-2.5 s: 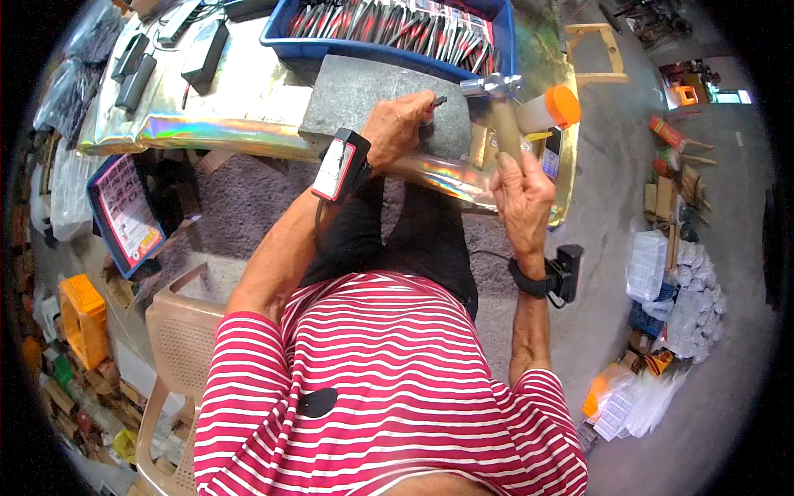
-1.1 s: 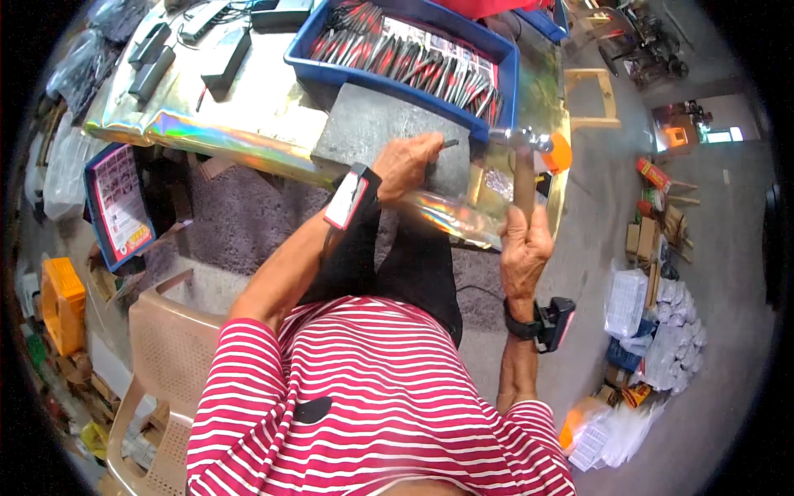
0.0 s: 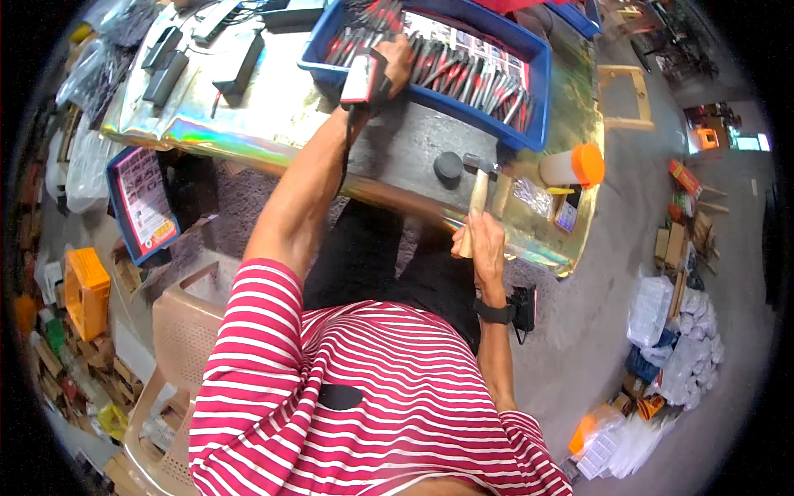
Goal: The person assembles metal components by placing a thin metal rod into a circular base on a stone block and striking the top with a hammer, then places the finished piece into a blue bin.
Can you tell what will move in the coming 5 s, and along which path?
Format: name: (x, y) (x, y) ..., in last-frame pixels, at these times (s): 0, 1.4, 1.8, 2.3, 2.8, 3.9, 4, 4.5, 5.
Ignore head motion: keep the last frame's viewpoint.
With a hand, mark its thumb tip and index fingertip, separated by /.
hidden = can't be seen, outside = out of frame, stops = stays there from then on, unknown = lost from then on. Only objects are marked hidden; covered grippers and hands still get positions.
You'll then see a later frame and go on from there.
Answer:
thin red and black metal tool: hidden (312, 109) (297, 130) (306, 141) (319, 144) (356, 163) (365, 166) (401, 181) (411, 190)
left hand: (404, 54)/(398, 52) (311, 113)/(299, 99) (299, 135)/(297, 127) (321, 151)/(315, 143) (335, 155)/(332, 146) (373, 183)/(371, 171) (381, 189)/(381, 174) (416, 188)/(418, 179) (417, 192)/(426, 189)
right hand: (475, 211)/(464, 223) (518, 198)/(513, 195) (514, 187)/(513, 188) (511, 185)/(515, 186) (519, 190)/(514, 194) (515, 200)/(519, 199) (516, 200)/(520, 198) (474, 204)/(470, 202) (457, 206)/(458, 204)

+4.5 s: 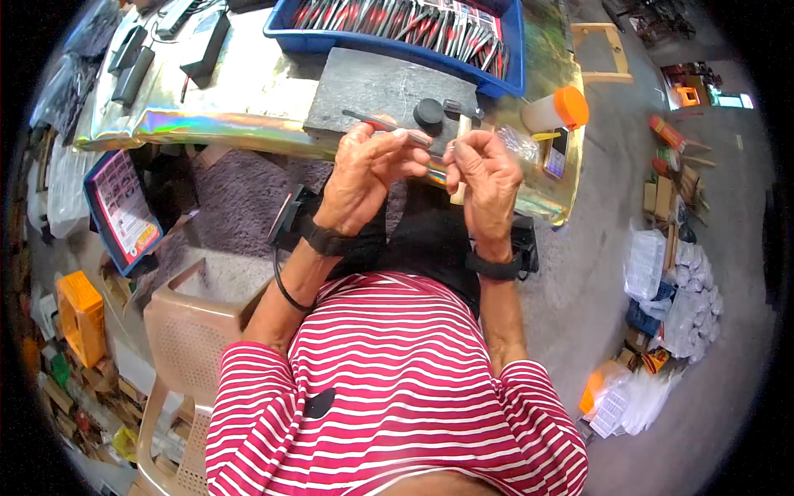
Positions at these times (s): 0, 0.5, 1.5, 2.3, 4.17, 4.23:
thin red and black metal tool: (383, 128) (395, 135) (385, 129) (410, 88) (416, 85) (416, 85)
left hand: (400, 133)/(401, 125) (401, 136)/(410, 134) (411, 138)/(414, 135) (422, 104)/(418, 95) stops
right hand: (463, 144)/(458, 144) (445, 146)/(446, 145) (443, 142)/(439, 146) (461, 152)/(452, 137) (481, 178)/(475, 171) (481, 178)/(475, 171)

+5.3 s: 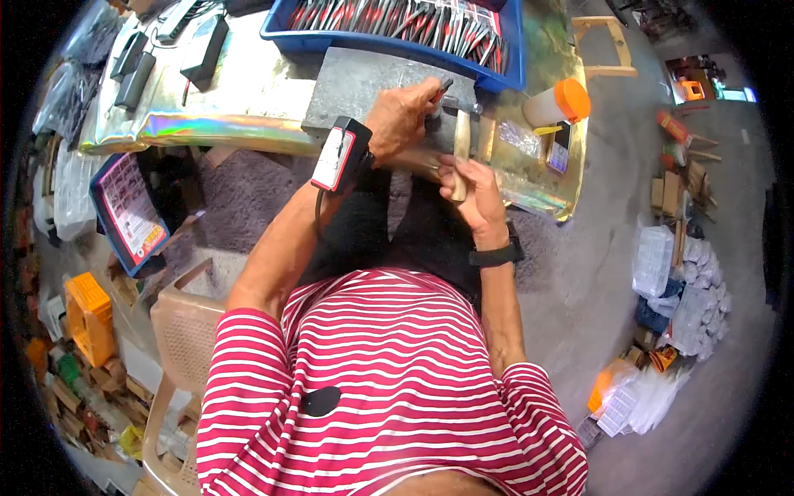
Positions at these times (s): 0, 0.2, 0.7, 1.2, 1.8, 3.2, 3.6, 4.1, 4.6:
hammer with wooden handle: (462, 144) (476, 135) (498, 118) (495, 122) (512, 124) (457, 153) stops
thin red and black metal tool: (438, 95) (439, 97) (447, 94) (449, 102) (444, 95) (377, 9) hidden hidden hidden
left hand: (421, 112)/(432, 99) (420, 112)/(430, 99) (433, 105)/(435, 98) (433, 106)/(436, 99) (434, 110)/(432, 101) (376, 26)/(371, 21) outside outside outside
right hand: (462, 157)/(446, 158) (481, 157)/(470, 162) (520, 156)/(524, 145) (523, 157)/(526, 147) (516, 160)/(520, 160) (475, 95)/(486, 96) outside outside outside

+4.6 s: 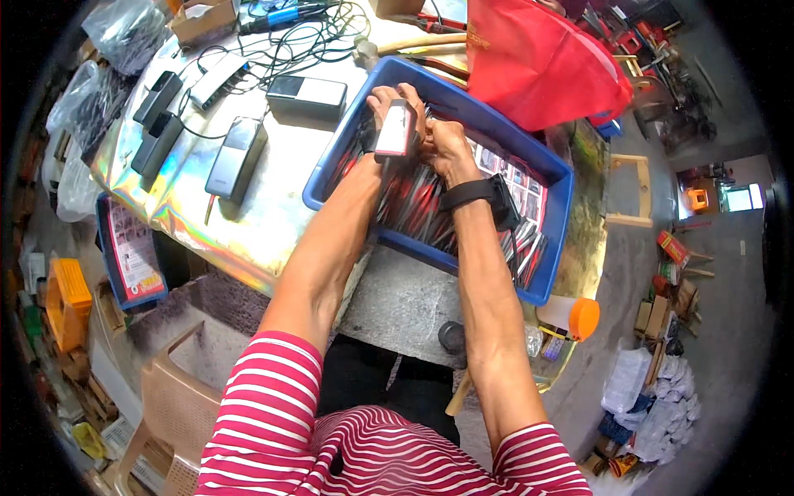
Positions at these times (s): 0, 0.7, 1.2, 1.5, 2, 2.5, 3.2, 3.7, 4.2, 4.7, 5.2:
bundle of thin red and black metal tools: (423, 130) (424, 128) (422, 123) (421, 122) (418, 125) (421, 122) (425, 124) (422, 121) (425, 122) (420, 117) (425, 106)
left hand: (413, 110)/(397, 88) (408, 100)/(385, 81) (407, 102)/(390, 98) (412, 110)/(394, 105) (411, 106)/(393, 106) (427, 115)/(398, 109) (429, 119)/(398, 102) (426, 113)/(395, 104) (437, 108)/(408, 108) (427, 93)/(403, 101) (426, 86)/(421, 70)
right hand: (424, 121)/(419, 128) (429, 114)/(432, 125) (425, 111)/(425, 120) (426, 112)/(428, 119) (426, 104)/(424, 115) (433, 112)/(433, 123) (428, 113)/(423, 118) (427, 113)/(428, 119) (432, 104)/(420, 104) (429, 88)/(415, 89) (431, 76)/(415, 74)

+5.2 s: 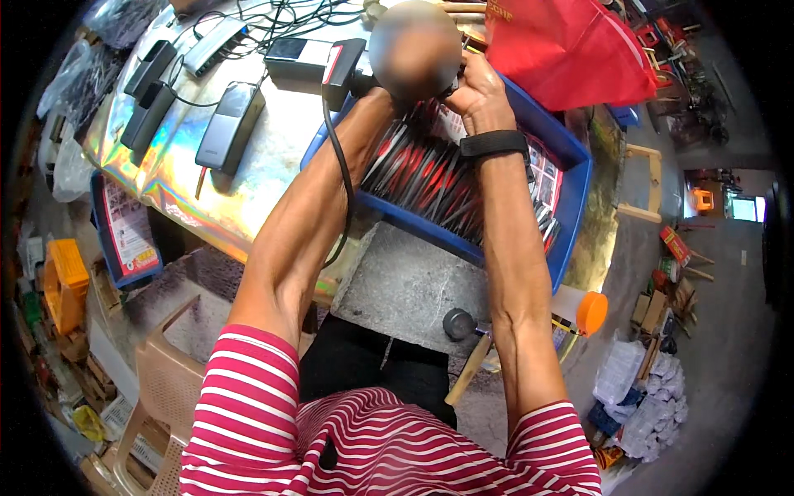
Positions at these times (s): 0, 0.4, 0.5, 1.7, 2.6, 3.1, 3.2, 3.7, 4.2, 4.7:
bundle of thin red and black metal tools: (442, 74) (431, 75) (426, 77) (301, 210) (301, 215) (306, 214) (307, 214) (302, 217) stops
left hand: (444, 53)/(439, 36) (424, 26)/(433, 37) (406, 24)/(425, 38) (298, 200)/(311, 195) (304, 194)/(324, 184) (311, 196)/(328, 188) (311, 199)/(327, 191) (309, 206)/(319, 194) (309, 208)/(316, 196) (311, 212)/(316, 200)
right hand: (450, 45)/(433, 41) (429, 39)/(417, 37) (418, 34)/(399, 33) (316, 214)/(318, 215) (314, 238)/(328, 214) (325, 254)/(323, 218) (326, 246)/(323, 214) (328, 232)/(321, 208) (330, 219)/(315, 206) (328, 220)/(317, 206)

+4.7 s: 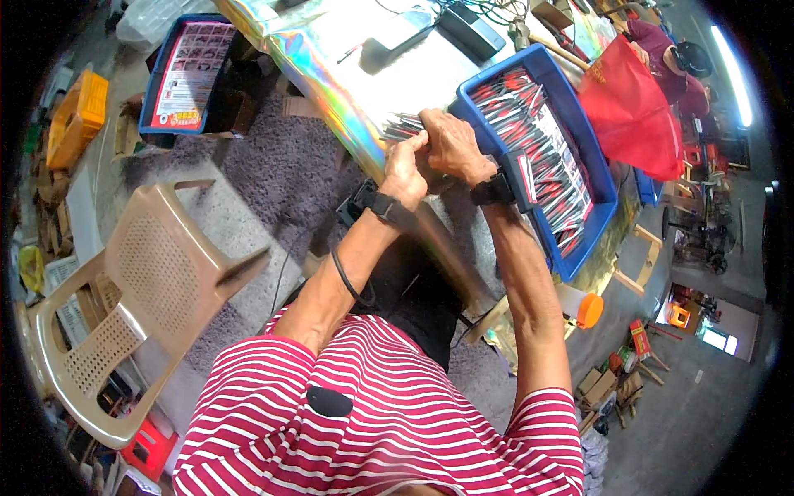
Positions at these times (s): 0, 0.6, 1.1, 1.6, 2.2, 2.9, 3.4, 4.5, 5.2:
bundle of thin red and black metal tools: (408, 130) (404, 140) (413, 144) (421, 125) (418, 119) (422, 119) stops
left hand: (422, 129)/(426, 125) (392, 166)/(389, 160) (402, 175)/(391, 131) (406, 166)/(394, 129) (404, 159)/(401, 124) (414, 159)/(406, 121) (418, 153)/(411, 116) (412, 119)/(402, 112) (379, 99)/(372, 109)
right hand: (429, 143)/(429, 127) (427, 144)/(413, 128) (426, 138)/(413, 130) (417, 131)/(407, 124) (407, 120)/(402, 111) (413, 120)/(404, 106) (419, 116)/(411, 99) (506, 256)/(517, 236) (458, 342)/(461, 337)

